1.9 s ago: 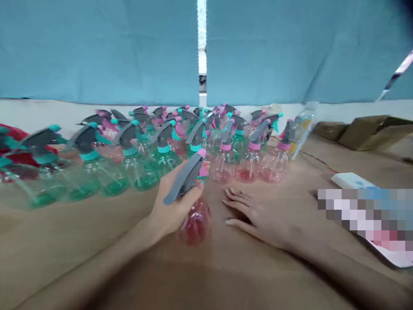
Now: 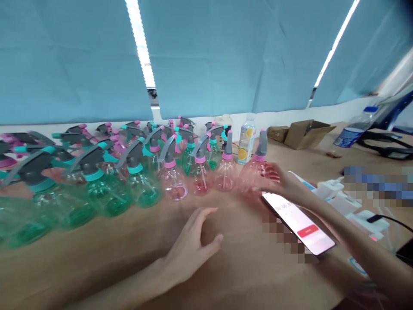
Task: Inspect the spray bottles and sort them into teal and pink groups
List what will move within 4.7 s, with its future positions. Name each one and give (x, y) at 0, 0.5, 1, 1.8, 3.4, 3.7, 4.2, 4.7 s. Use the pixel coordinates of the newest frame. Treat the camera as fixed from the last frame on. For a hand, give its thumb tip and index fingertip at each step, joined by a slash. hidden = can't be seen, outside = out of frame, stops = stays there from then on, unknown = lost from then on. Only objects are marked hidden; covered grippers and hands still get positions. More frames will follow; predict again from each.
left hand: (218, 237)/(218, 212) (218, 227)/(226, 219) (216, 228)/(224, 219) outside unknown
right hand: (256, 189)/(259, 166) (250, 179)/(250, 158) (254, 185)/(267, 160) (52, 295)/(43, 284) outside outside/(45, 285) outside/(109, 246) (160, 275)/(156, 227)

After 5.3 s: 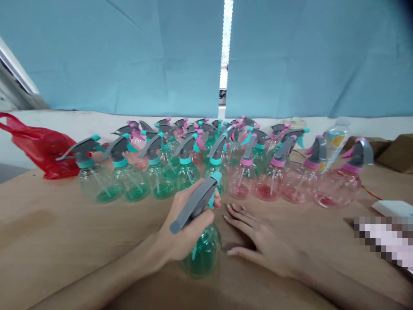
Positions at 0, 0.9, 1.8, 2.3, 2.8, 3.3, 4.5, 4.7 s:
teal spray bottle: (201, 234) (213, 224) (211, 223) (208, 224) stops
left hand: (212, 210)/(219, 204) (217, 201)/(227, 181) (217, 202)/(226, 183) (213, 205)/(226, 190) (213, 205)/(225, 188) (216, 200)/(224, 182) stops

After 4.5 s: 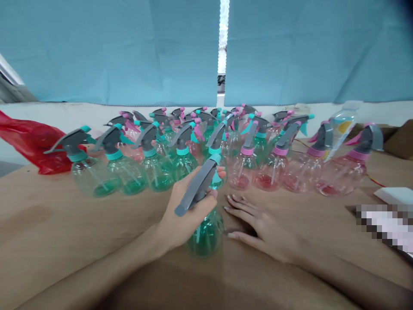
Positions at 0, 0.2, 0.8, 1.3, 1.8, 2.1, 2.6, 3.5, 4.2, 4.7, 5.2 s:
teal spray bottle: (204, 214) (204, 214) (202, 217) (204, 215) (204, 216) (204, 215) (206, 214) (207, 211) (206, 213) (205, 218) (199, 226)
left hand: (214, 191)/(223, 171) (216, 192)/(224, 172) (211, 193)/(216, 192) (213, 190)/(217, 186) (215, 191)/(222, 178) (214, 190)/(218, 183) (213, 193)/(220, 178) (212, 189)/(215, 175) (214, 188)/(219, 169) (213, 193)/(215, 192) (218, 191)/(217, 175)

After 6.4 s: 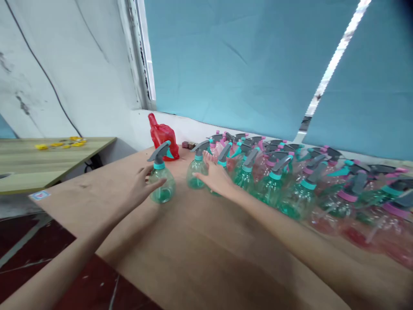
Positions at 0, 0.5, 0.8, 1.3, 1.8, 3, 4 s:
teal spray bottle: (161, 175) (168, 169) (171, 166) (177, 161) (179, 154) stops
teal spray bottle: (197, 166) (197, 166) (197, 169) (196, 173) (229, 234) hidden (314, 227)

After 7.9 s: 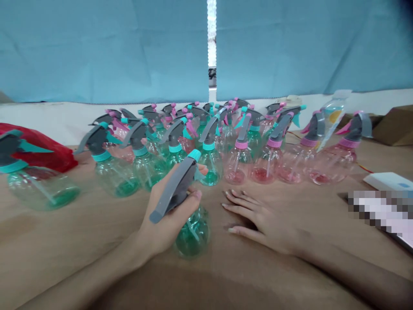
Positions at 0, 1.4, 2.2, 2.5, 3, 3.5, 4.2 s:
left hand: (199, 192)/(202, 168) (201, 189)/(204, 167) (197, 192)/(199, 190) (200, 191)/(204, 170) (202, 191)/(206, 168) (202, 191)/(205, 169) (199, 190)/(202, 182)

